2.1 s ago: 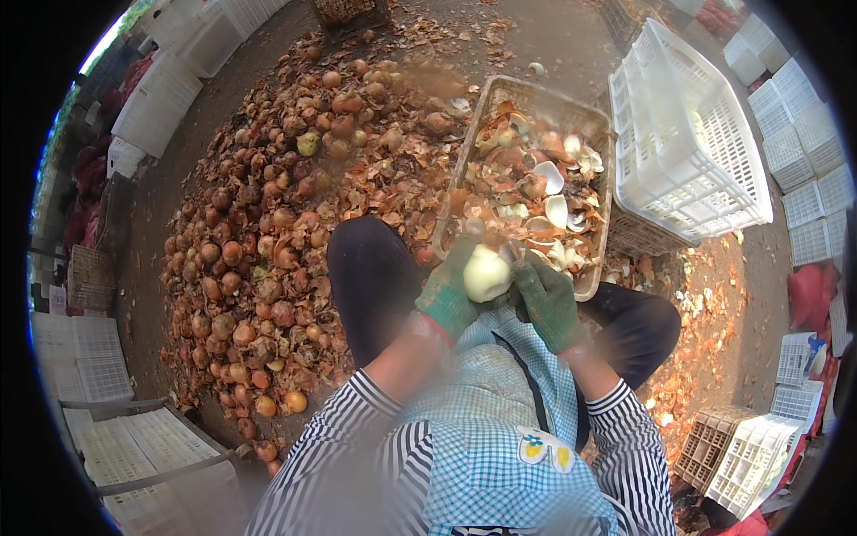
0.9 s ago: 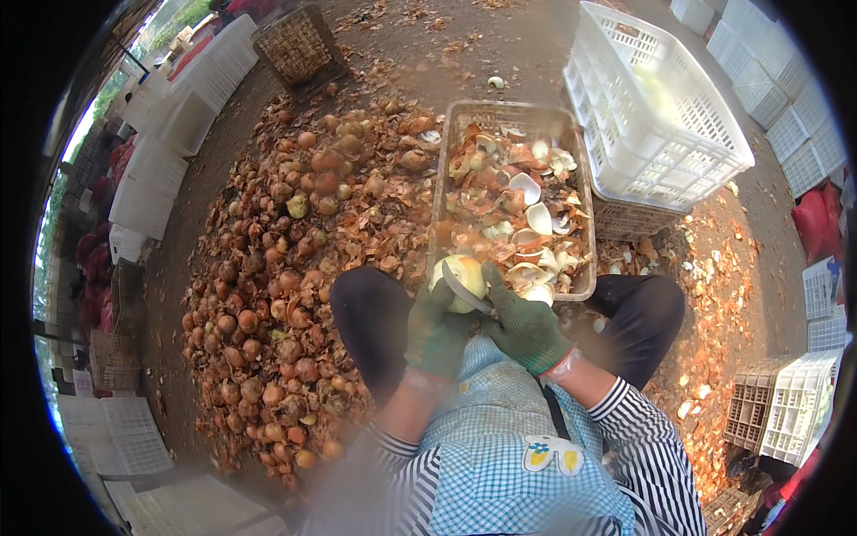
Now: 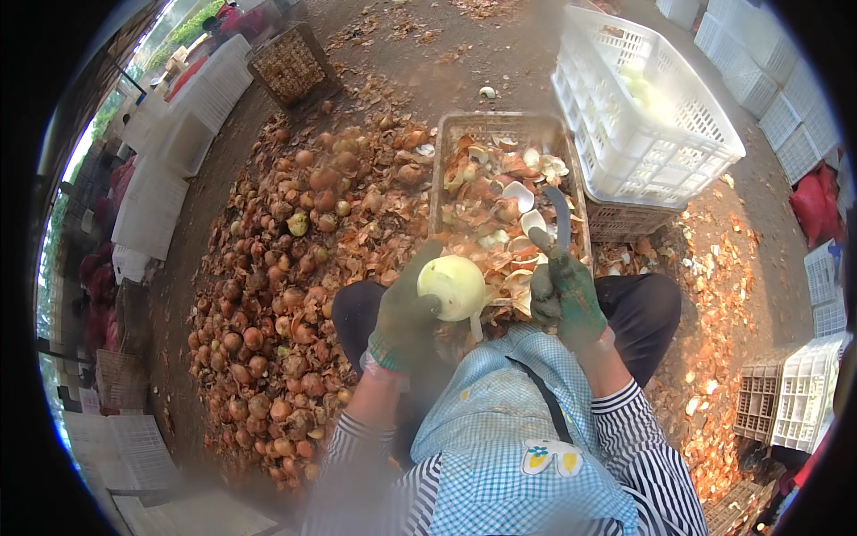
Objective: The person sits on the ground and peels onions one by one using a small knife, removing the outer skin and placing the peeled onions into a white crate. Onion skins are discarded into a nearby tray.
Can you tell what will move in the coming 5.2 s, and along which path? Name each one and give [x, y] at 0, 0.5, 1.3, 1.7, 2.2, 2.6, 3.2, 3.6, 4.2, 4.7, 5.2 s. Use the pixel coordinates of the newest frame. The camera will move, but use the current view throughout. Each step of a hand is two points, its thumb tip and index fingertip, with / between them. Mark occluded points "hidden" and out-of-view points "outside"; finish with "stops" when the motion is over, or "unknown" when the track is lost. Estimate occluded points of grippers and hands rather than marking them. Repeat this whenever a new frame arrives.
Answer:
small curved knife: [562, 228] [471, 296] [554, 277] [539, 287] [482, 251] [492, 256] [498, 258] [396, 208] [416, 277] [437, 305] [458, 326]
large pale peeled onion: [451, 288] [444, 283] [510, 172] hidden hidden hidden hidden hidden hidden hidden hidden
medium onion: hidden hidden hidden hidden [318, 297] [318, 297] [327, 280] [365, 221] [331, 259] [380, 312] [400, 329]
left hand: [441, 300]/[437, 247] [461, 305]/[429, 256] [483, 145]/[534, 156] [398, 113]/[421, 118] [389, 384]/[394, 386] [348, 285]/[344, 288] [322, 281]/[324, 280] [352, 222]/[369, 220] [330, 268]/[346, 238] [359, 312]/[400, 281] [385, 326]/[420, 305]
right hand: [560, 261]/[530, 249] [475, 326]/[479, 270] [533, 307]/[534, 311] [527, 315]/[529, 303] [478, 282]/[484, 270] [478, 282]/[491, 278] [486, 283]/[496, 285] [387, 236]/[397, 226] [410, 293]/[396, 266] [468, 323]/[449, 307] [487, 338]/[475, 320]

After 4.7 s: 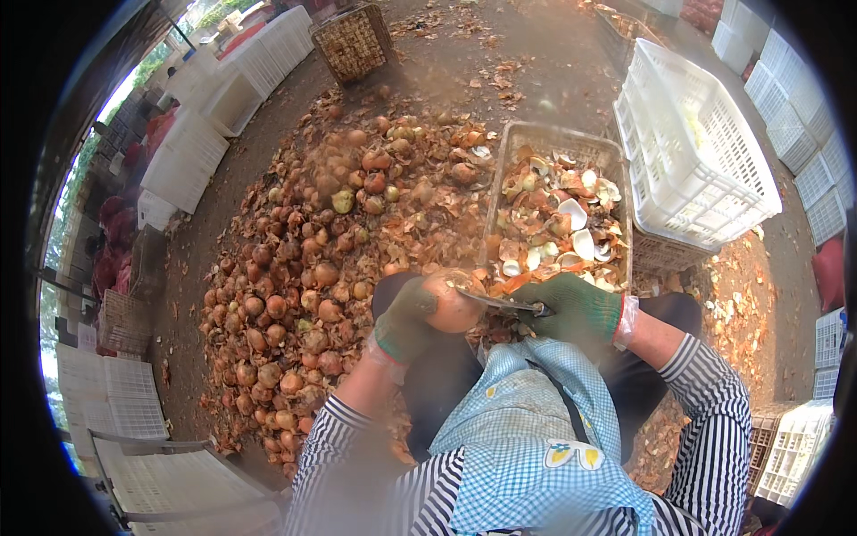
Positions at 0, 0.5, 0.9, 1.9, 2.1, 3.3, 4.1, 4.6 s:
small curved knife: [501, 303] [514, 327] [511, 305] [557, 244] [606, 233] [587, 260] [545, 304] [554, 318]
medium onion: [453, 300] [467, 321] [468, 293] [517, 308] [529, 302] [519, 284] [525, 299] [506, 268]
left hand: [434, 297]/[467, 274] [456, 315]/[482, 301] [444, 286]/[477, 267] [517, 314]/[516, 285] [517, 305]/[528, 280] [514, 287]/[513, 252] [538, 304]/[509, 252] [518, 272]/[467, 227]
right hand: [529, 326]/[512, 307] [539, 342]/[530, 324] [517, 323]/[519, 316] [542, 283]/[546, 294] [584, 257]/[575, 284] [583, 265]/[576, 282] [539, 328]/[553, 276] [544, 331]/[557, 290]

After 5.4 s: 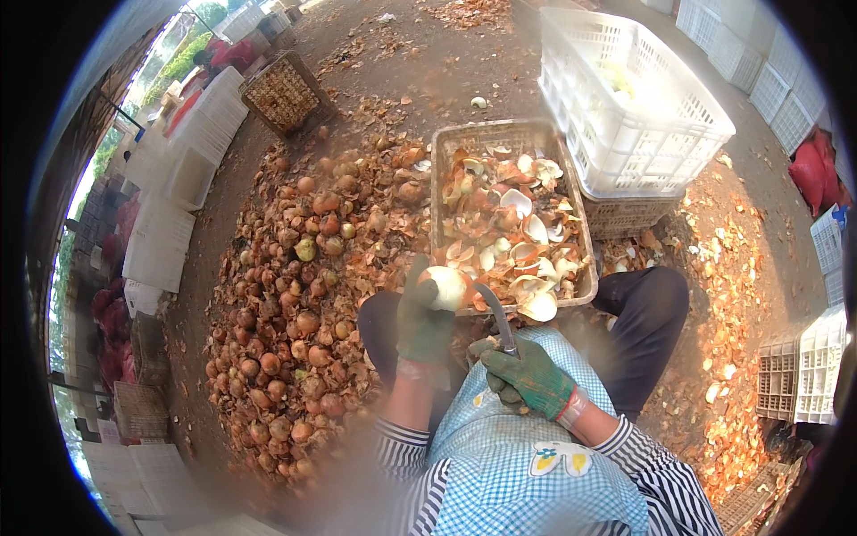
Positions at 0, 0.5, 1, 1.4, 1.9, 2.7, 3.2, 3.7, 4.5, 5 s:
small curved knife: [499, 319] [534, 268] [570, 219] [480, 315] [526, 265] [508, 272] [492, 278] [527, 259] [491, 276] [555, 274]
medium onion: [442, 289] [470, 299] [473, 312] [452, 294] [454, 308] [452, 301] [466, 307] [460, 322] [465, 300] hidden
left hand: [430, 284]/[427, 256] [436, 281]/[467, 261] [440, 304]/[482, 280] [436, 277]/[453, 275] [465, 302]/[462, 284] [437, 296]/[459, 276] [444, 305]/[467, 286] [432, 310]/[464, 296] [440, 281]/[469, 280] [517, 199]/[486, 181]
right hand: [486, 350]/[478, 348] [508, 304]/[508, 313] [552, 252]/[532, 253] [492, 341]/[495, 302] [523, 298]/[520, 285] [487, 294]/[502, 260] [501, 304]/[490, 305] [523, 271]/[522, 278] [505, 289]/[500, 278] [536, 293]/[551, 292]

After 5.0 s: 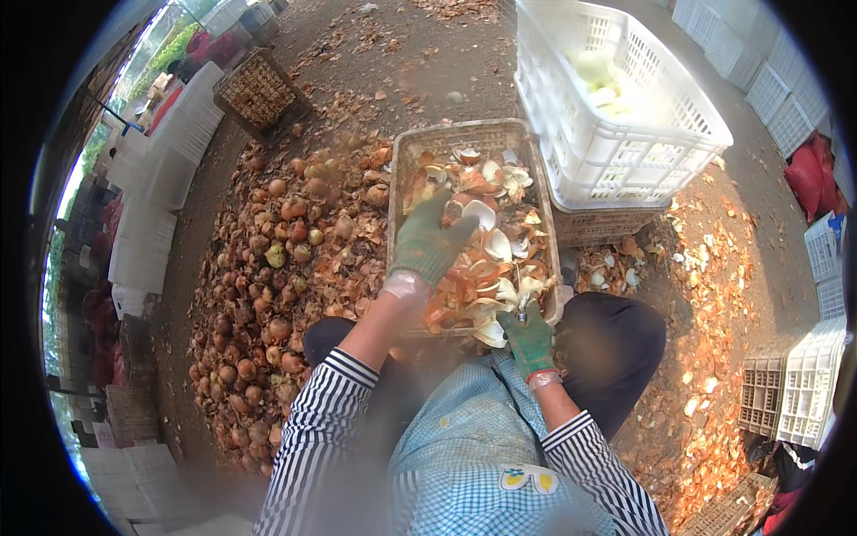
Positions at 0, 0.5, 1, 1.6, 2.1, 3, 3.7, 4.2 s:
small curved knife: [520, 295] [501, 290] [482, 285] [484, 283] [486, 282] hidden [440, 278] [369, 250]
large brown onion: [378, 196] [378, 196] [378, 196] [378, 196] [378, 196] hidden [349, 222] [315, 268]
left hand: [472, 222]/[441, 199] [494, 247]/[490, 242] [319, 298]/[317, 302] [378, 333]/[379, 314] [285, 323]/[286, 319] [396, 199]/[372, 190] [337, 229]/[358, 211] [332, 288]/[316, 246]
right hand: [497, 316]/[515, 314] [505, 242]/[508, 248] [469, 310]/[474, 307] [471, 310]/[480, 311] [474, 312]/[481, 309] [470, 320]/[472, 320] [427, 299]/[440, 294] [354, 295]/[366, 281]

